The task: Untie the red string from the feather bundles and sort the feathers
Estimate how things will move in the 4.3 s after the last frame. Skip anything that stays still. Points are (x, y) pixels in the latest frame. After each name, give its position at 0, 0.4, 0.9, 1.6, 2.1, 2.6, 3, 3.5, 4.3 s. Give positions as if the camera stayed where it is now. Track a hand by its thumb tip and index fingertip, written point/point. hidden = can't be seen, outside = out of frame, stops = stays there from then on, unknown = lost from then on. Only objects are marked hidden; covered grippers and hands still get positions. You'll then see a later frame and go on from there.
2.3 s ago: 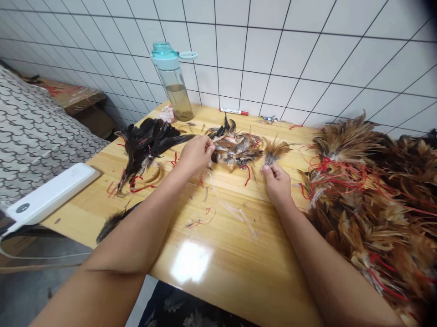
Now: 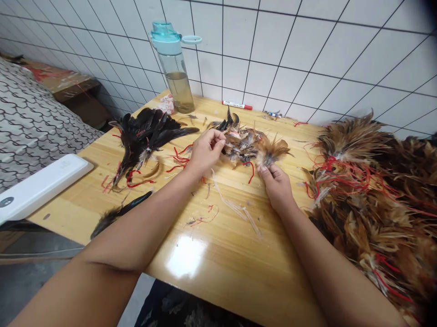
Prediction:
small bunch of brown feathers: (271, 153) (276, 152) (273, 152) (270, 153) (268, 153) (267, 153) (266, 153) (267, 153) (258, 157)
translucent plastic strip: (250, 219) (250, 219) (250, 219) (250, 219) (248, 220) (252, 199) (246, 199) hidden hidden
left hand: (224, 143)/(226, 143) (240, 162)/(241, 160) (232, 194)/(237, 192) (239, 187)/(238, 186) (243, 203)/(244, 207) (244, 191)/(247, 189) (246, 187)/(250, 187) (229, 199)/(232, 202) (250, 170)/(249, 173)
right hand: (260, 167)/(257, 172) (265, 165)/(262, 170) (262, 166)/(259, 172) (261, 167)/(258, 173) (260, 168)/(258, 174) (259, 169)/(258, 175) (258, 168)/(257, 175) (258, 167)/(257, 174) (253, 173)/(251, 180)

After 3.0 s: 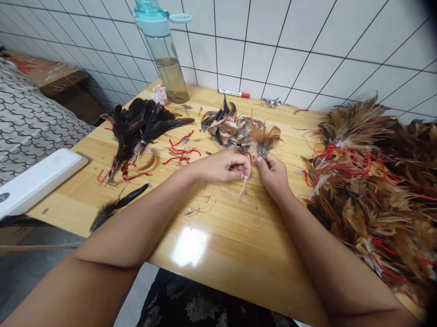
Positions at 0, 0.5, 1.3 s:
small bunch of brown feathers: (264, 142) (264, 142) (255, 145)
left hand: (243, 176)/(247, 176) (226, 189)/(229, 192) (247, 159)/(246, 163)

